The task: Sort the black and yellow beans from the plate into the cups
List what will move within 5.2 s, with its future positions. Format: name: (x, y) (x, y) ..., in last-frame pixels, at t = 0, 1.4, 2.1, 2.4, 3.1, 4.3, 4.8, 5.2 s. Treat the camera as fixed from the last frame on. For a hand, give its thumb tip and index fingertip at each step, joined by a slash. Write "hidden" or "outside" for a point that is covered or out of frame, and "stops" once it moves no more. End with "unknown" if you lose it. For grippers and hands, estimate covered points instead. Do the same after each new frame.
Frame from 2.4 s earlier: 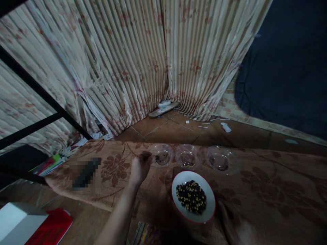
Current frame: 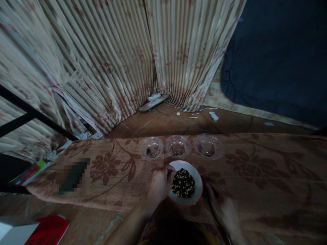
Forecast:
metal tweezers: (170, 170) (170, 171) (170, 170) (169, 168) (201, 141) (166, 170) stops
left hand: (174, 172)/(177, 174) (174, 172)/(177, 175) (173, 172)/(176, 175) (173, 169)/(175, 172) (204, 142)/(206, 143) (170, 172)/(173, 174) stops

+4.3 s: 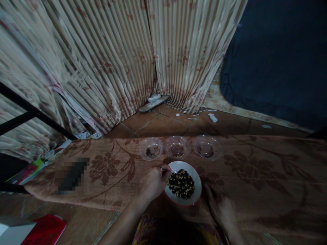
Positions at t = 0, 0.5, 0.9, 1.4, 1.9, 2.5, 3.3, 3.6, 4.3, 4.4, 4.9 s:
metal tweezers: (166, 170) (167, 170) (168, 170) (166, 169) (166, 148) (173, 169) stops
left hand: (170, 173)/(173, 174) (171, 173)/(174, 174) (172, 173)/(175, 174) (171, 171)/(173, 172) (170, 150)/(173, 148) (177, 171)/(179, 172) stops

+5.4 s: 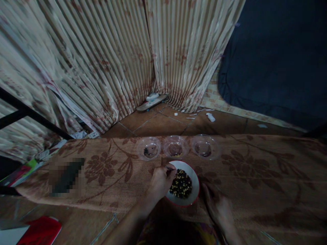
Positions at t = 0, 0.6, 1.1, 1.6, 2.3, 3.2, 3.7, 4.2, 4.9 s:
metal tweezers: (171, 169) (172, 169) (172, 170) (172, 170) (163, 153) (174, 167) stops
left hand: (175, 171)/(177, 172) (175, 170)/(178, 172) (175, 171)/(178, 172) (175, 170)/(178, 173) (168, 154)/(170, 156) (178, 169)/(180, 170) stops

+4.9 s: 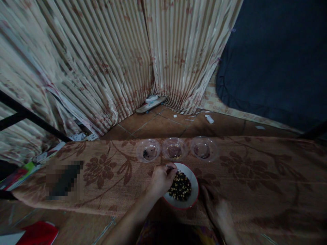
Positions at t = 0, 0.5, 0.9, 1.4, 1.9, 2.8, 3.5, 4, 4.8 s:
metal tweezers: (171, 169) (165, 151) (169, 168) (172, 170) (172, 170) (172, 170) (162, 154) (164, 166) (168, 171)
left hand: (175, 170)/(178, 172) (168, 152)/(171, 152) (174, 171)/(176, 171) (176, 172)/(178, 174) (176, 172)/(179, 173) (176, 172)/(178, 175) (167, 156)/(169, 156) (169, 167)/(170, 168) (172, 173)/(174, 175)

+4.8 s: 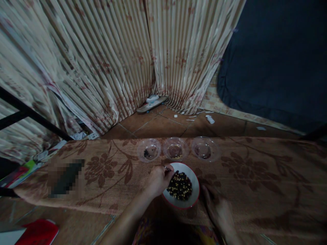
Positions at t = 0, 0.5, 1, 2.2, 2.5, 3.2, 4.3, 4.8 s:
metal tweezers: (169, 170) (169, 170) (168, 170) (169, 162) (171, 166) (172, 168) (171, 170) (137, 150)
left hand: (173, 172)/(175, 175) (173, 172)/(175, 175) (173, 172)/(175, 176) (173, 163)/(176, 165) (175, 169)/(177, 170) (176, 170)/(177, 172) (175, 170)/(177, 174) (147, 150)/(147, 150)

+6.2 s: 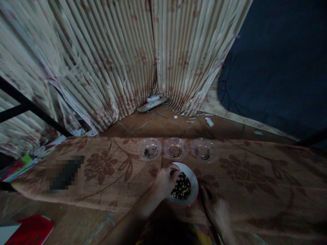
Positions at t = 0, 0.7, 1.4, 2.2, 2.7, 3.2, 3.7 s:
metal tweezers: (174, 170) (175, 170) (175, 170) (172, 169) (137, 151) (154, 166) (169, 172)
left hand: (178, 171)/(181, 174) (179, 172)/(182, 175) (179, 172)/(182, 175) (176, 171)/(178, 174) (142, 151)/(142, 151) (161, 169)/(161, 169) (174, 174)/(176, 176)

